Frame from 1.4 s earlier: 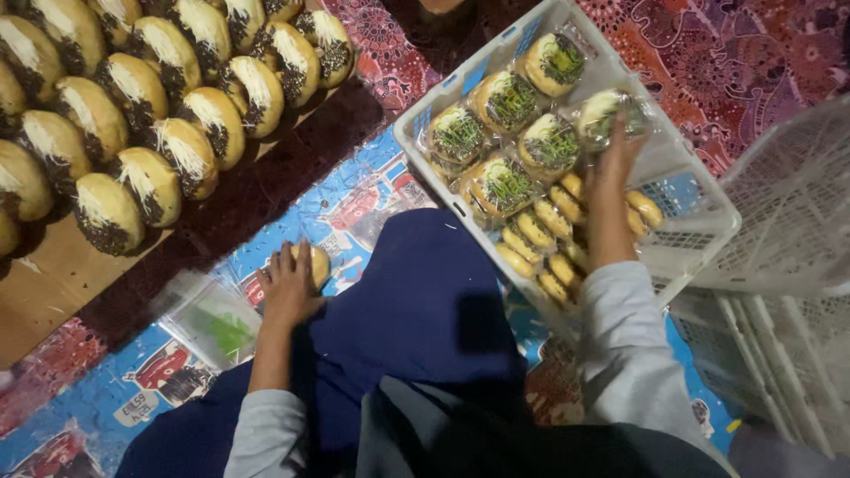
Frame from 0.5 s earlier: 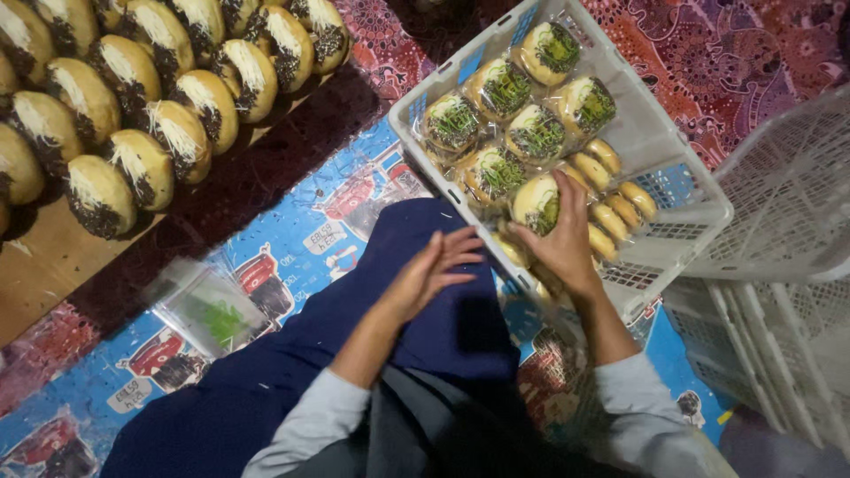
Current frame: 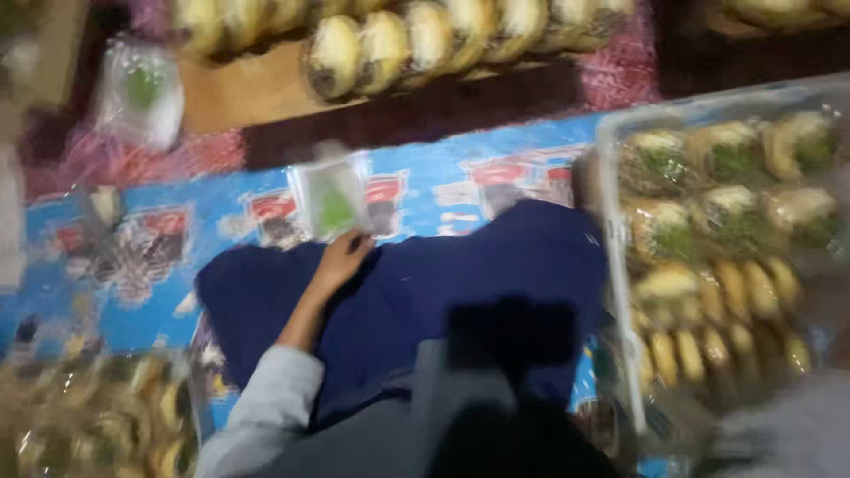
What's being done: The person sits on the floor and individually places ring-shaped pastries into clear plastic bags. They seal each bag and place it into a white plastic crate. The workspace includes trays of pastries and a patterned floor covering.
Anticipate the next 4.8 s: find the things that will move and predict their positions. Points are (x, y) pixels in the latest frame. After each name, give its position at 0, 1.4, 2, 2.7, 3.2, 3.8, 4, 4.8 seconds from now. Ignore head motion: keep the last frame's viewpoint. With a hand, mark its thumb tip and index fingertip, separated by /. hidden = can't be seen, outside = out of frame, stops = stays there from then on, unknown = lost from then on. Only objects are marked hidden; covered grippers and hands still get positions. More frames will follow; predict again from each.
ring pastry with chocolate and cheese: (333, 57) (333, 57) (333, 57) (290, 177) (267, 156) (216, 300) (201, 335) (229, 329)
clear plastic bag with green print: hidden (242, 215) (231, 169) (200, 182) (202, 175) (172, 309) (160, 343) (206, 334)
left hand: (372, 241)/(368, 235) (289, 194)/(276, 184) (253, 151)/(247, 145) (202, 180)/(218, 139) (302, 209)/(264, 197) (204, 304)/(206, 293) (196, 313)/(201, 303) (177, 334)/(200, 311)
right hand: (797, 225)/(813, 209) (304, 204)/(293, 185) (331, 126)/(335, 76) (296, 220)/(290, 154) (279, 193)/(269, 138) (238, 283)/(240, 268) (202, 327)/(200, 318) (273, 305)/(283, 281)

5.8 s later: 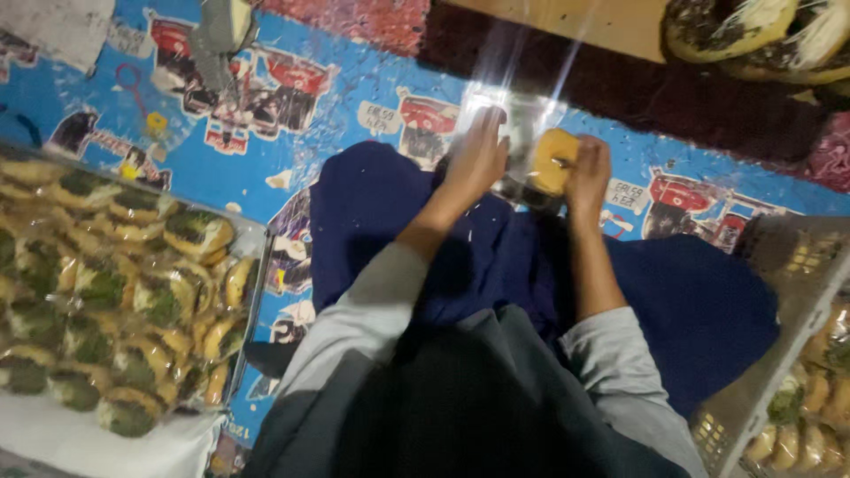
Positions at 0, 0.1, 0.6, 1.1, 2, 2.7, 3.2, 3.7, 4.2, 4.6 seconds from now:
ring pastry with chocolate and cheese: (555, 162) (569, 168) (577, 194) stops
ring pastry with chocolate and cheese: (724, 24) (724, 24) (724, 24) (724, 24) (724, 24) (584, 116) (578, 90) (416, 233) (388, 267) (397, 223)
clear plastic bag with green print: (555, 162) (569, 168) (577, 194) stops
clear plastic bag with green print: hidden hidden (508, 128) (541, 135) (558, 73) (572, 97) (570, 90) (417, 224) (392, 263) (399, 215)
left hand: (500, 144)/(495, 124) (495, 125)/(500, 98) (517, 128)/(501, 85) (556, 155)/(556, 147) (529, 41)/(536, 36) (487, 74)/(548, 30) (579, 169)/(562, 136) (395, 217)/(403, 204) (379, 237)/(381, 226) (376, 254)/(376, 247)
right hand: (578, 149)/(573, 146) (596, 156)/(595, 153) (528, 127)/(528, 119) (571, 164)/(579, 122) (705, 80)/outside (554, 150)/(628, 90) (573, 137)/(625, 78) (453, 219)/(463, 195) (387, 247)/(370, 221) (432, 261)/(438, 206)

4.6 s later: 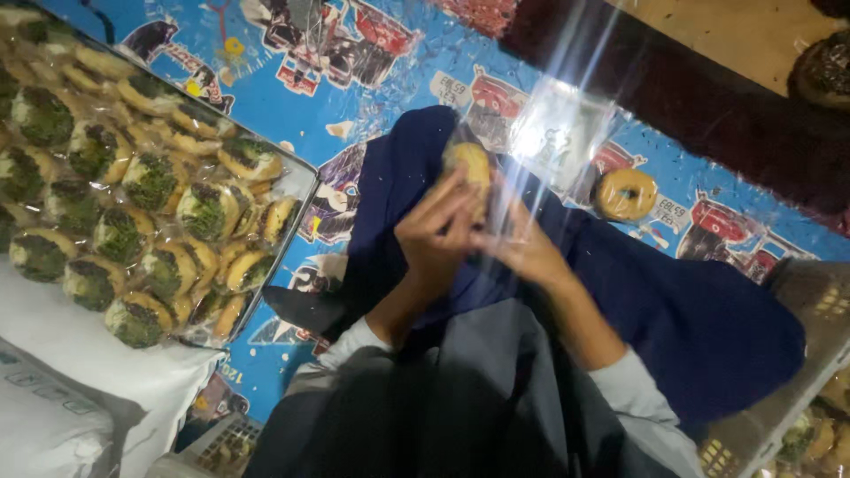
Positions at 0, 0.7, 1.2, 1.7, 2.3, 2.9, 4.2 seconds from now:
ring pastry with chocolate and cheese: (466, 175) (451, 148) (477, 166) (632, 190) (631, 200) stops
ring pastry with chocolate and cheese: (826, 73) (826, 73) (826, 73) (826, 73) (826, 73) (826, 73) (753, 154)
clear plastic bag with green print: (466, 170) (450, 149) (475, 167) (632, 190) (631, 200) stops
clear plastic bag with green print: hidden hidden hidden (566, 133) (587, 122) (600, 122) (639, 81)
left hand: (448, 196)/(447, 191) (406, 169)/(407, 176) (458, 182)/(457, 188) (559, 112)/(569, 96) (601, 99)/(591, 62) (629, 129)/(633, 114) (615, 48)/(665, 40)
right hand: (483, 225)/(498, 174) (506, 143)/(494, 153) (551, 172)/(553, 168) (663, 176)/(690, 172) (622, 128)/(626, 126) (686, 160)/(713, 138) (729, 182)/(812, 139)

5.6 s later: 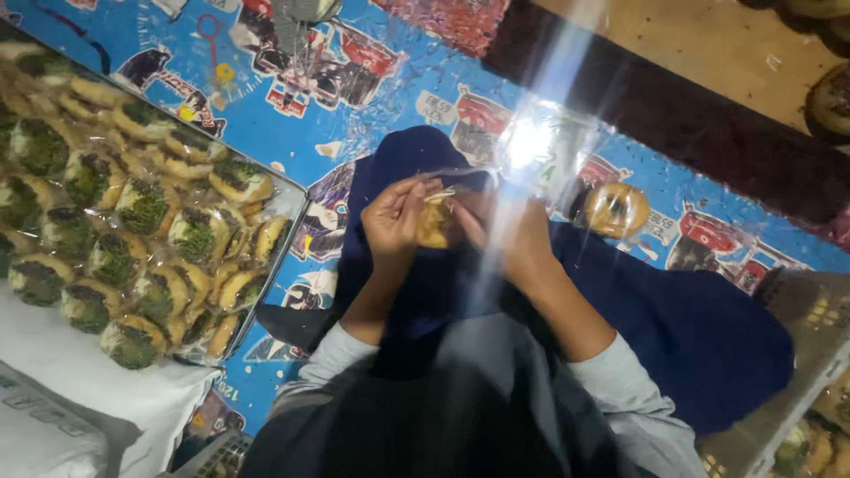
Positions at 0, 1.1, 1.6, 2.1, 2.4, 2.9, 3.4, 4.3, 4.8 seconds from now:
ring pastry with chocolate and cheese: hidden hidden hidden hidden hidden (704, 238) (656, 221) (760, 327) outside
ring pastry with chocolate and cheese: (616, 210) (616, 210) (616, 210) (671, 257) (705, 286) (779, 350) outside outside outside
ring pastry with chocolate and cheese: (438, 219) (455, 207) (450, 201) (636, 206) (635, 197) (776, 359) outside outside outside
clear plastic bag with green print: hidden hidden hidden hidden hidden (704, 238) (656, 221) (763, 327) outside
clear plastic bag with green print: (616, 210) (616, 210) (616, 210) (673, 257) (707, 285) (783, 348) outside outside outside
clear plastic bag with green print: (441, 210) (455, 207) (447, 200) (634, 206) (632, 197) (772, 357) outside outside outside
left hand: (422, 188)/(428, 177) (418, 181)/(427, 179) (421, 216)/(417, 229) (611, 198)/(585, 189) (623, 204)/(615, 187) (715, 360)/(770, 348) (617, 240)/(674, 197) (742, 316)/(750, 314) (662, 283)/(655, 288)
right hand: (456, 205)/(454, 188) (496, 191)/(493, 175) (494, 211)/(496, 212) (659, 199)/(671, 195) (690, 188)/(672, 190) (792, 368)/(783, 341) outside outside/(725, 450) (754, 477)/outside

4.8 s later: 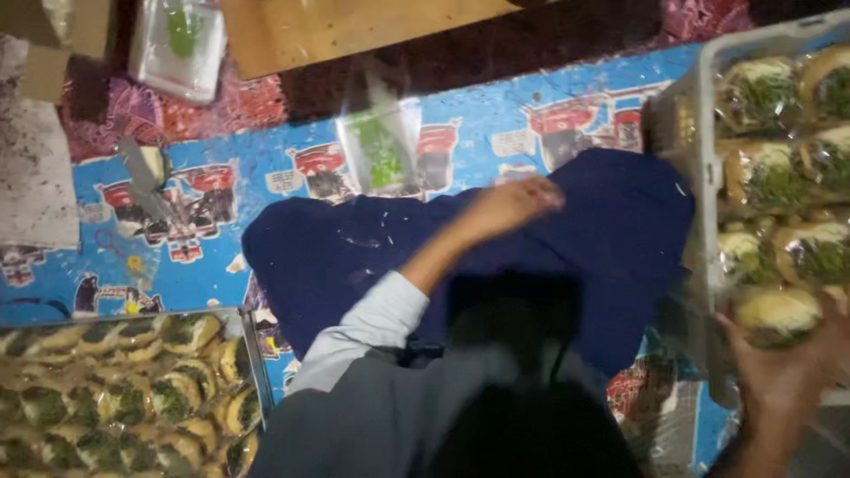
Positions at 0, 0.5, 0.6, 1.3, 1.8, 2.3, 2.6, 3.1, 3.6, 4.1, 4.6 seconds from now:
ring pastry with chocolate and cheese: (777, 316) (745, 306) (739, 304) (739, 304) (739, 304) (739, 304) (739, 304) (739, 304) (739, 304) hidden hidden
ring pastry with chocolate and cheese: outside outside outside outside outside outside (517, 41) (441, 24) (400, 65) (300, 248) (288, 286)
clear plastic bag with green print: (777, 316) (745, 306) (739, 304) (739, 304) (739, 304) (739, 304) (739, 304) (739, 304) (739, 304) hidden hidden
clear plastic bag with green print: (381, 149) (381, 149) (381, 149) (376, 116) (439, 57) (411, 24) (404, 26) (432, 19) (394, 67) (299, 246) (288, 286)
left hand: (533, 200)/(538, 206) (372, 82)/(359, 77) (368, 72)/(359, 68) (357, 108)/(353, 104) (417, 55)/(411, 24) (364, 13)/outside (360, 28)/(389, 0) (442, 55)/(460, 28) (445, 131)/(441, 117) (290, 247)/(292, 240) (281, 274)/(280, 266)
right hand: (708, 317)/(802, 292) (705, 244)/(717, 231) (607, 218)/(628, 189) (388, 125)/(384, 105) (438, 106)/(426, 62) outside (500, 70)/outside (446, 75)/(468, 12) (425, 99)/(430, 51) (330, 234)/(325, 217) (283, 261)/(259, 247)

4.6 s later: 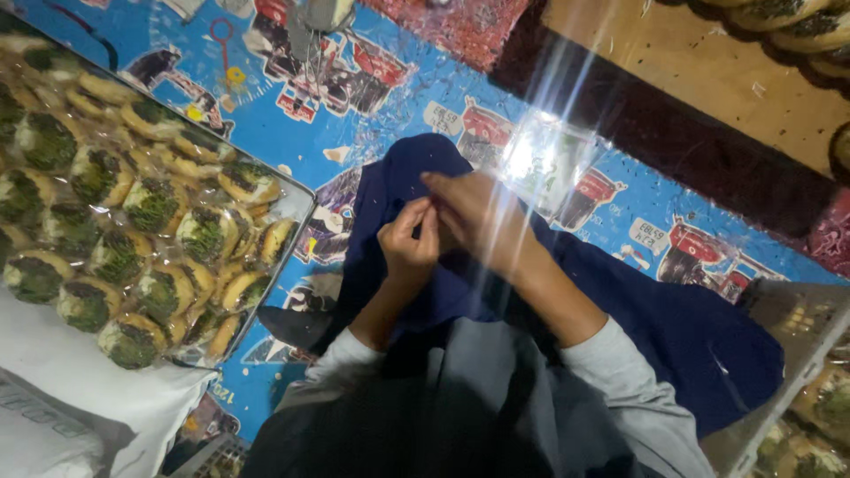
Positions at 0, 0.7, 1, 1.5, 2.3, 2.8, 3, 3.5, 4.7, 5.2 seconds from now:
ring pastry with chocolate and cheese: (442, 226) (454, 217) (451, 181) (553, 190) (610, 222) stops
ring pastry with chocolate and cheese: outside outside outside outside outside outside outside outside (474, 160) (441, 201)
clear plastic bag with green print: (442, 226) (452, 215) (448, 183) (552, 192) (610, 222) stops
clear plastic bag with green print: (547, 159) (547, 159) (547, 159) (551, 157) (560, 152) (584, 95) (544, 75) (493, 26) (473, 167) (444, 205)
left hand: (429, 206)/(430, 198) (412, 183)/(440, 183) (424, 194)/(427, 202) (531, 186)/(528, 178) (555, 125)/(549, 87) (568, 116)/(553, 69) (541, 45)/(536, 28) (443, 3)/outside (468, 175)/(475, 167) (431, 185)/(432, 176)
right hand: (455, 201)/(448, 173) (494, 211)/(488, 186) (505, 187)/(501, 184) (575, 184)/(583, 176) (586, 142)/(592, 124) (575, 126)/(590, 86) (579, 92)/(580, 71) (602, 13)/outside (492, 179)/(500, 164) (443, 195)/(437, 169)

